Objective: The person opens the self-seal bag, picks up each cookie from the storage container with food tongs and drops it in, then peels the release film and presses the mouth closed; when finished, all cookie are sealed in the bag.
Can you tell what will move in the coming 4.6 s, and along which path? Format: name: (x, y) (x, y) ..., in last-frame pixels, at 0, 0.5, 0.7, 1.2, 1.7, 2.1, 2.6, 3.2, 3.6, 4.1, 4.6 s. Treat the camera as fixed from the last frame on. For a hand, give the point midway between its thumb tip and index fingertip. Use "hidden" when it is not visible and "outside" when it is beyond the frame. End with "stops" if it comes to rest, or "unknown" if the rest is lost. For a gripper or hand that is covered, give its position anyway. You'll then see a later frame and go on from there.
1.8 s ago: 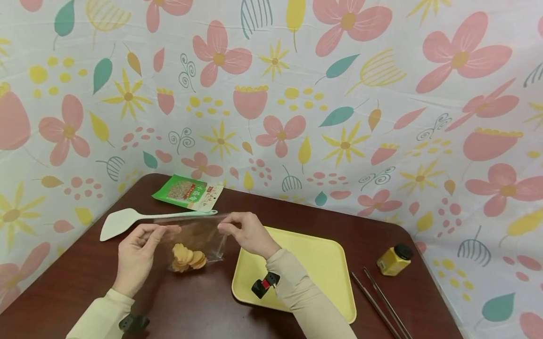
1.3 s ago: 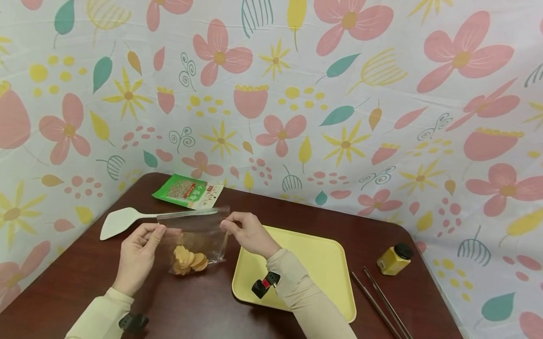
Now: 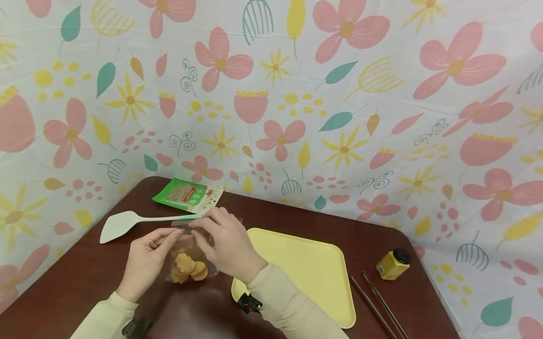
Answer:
thin release film strip: hidden hidden hidden hidden hidden hidden hidden (193, 221) (199, 221) (208, 214) (216, 210)
right hand: (201, 229) (190, 229) (189, 230) (191, 231) (191, 228) (192, 226) (193, 224) (203, 216) (207, 214) (221, 206) (232, 201)

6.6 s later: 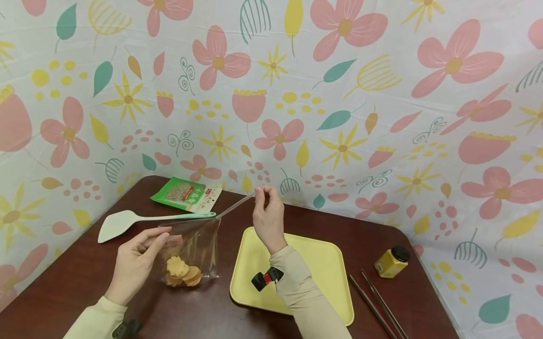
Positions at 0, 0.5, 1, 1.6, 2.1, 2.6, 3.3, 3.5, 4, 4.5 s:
thin release film strip: (237, 204) (242, 206) (248, 206) (253, 206) (255, 205) hidden hidden hidden hidden hidden
right hand: (265, 192) (274, 189) (284, 188) (290, 188) (293, 189) (294, 189) (223, 230) stops

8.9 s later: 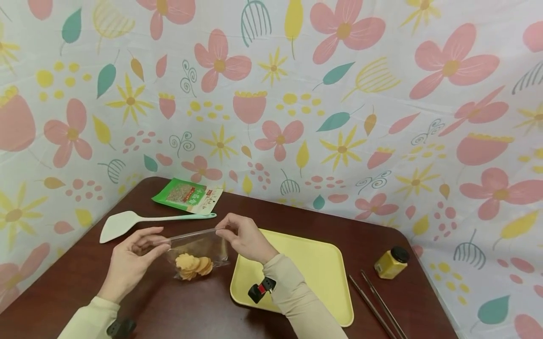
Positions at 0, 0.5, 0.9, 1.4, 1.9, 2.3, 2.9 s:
clear self-seal bag with cookies: (197, 253) (199, 250) (205, 244) (192, 246) (195, 247) (193, 252) (197, 261)
left hand: (175, 238) (173, 238) (178, 240) (194, 258) (189, 255) (186, 260) (191, 261)
right hand: (226, 233) (223, 227) (218, 223) (214, 219) (238, 210) (281, 221) (366, 271)

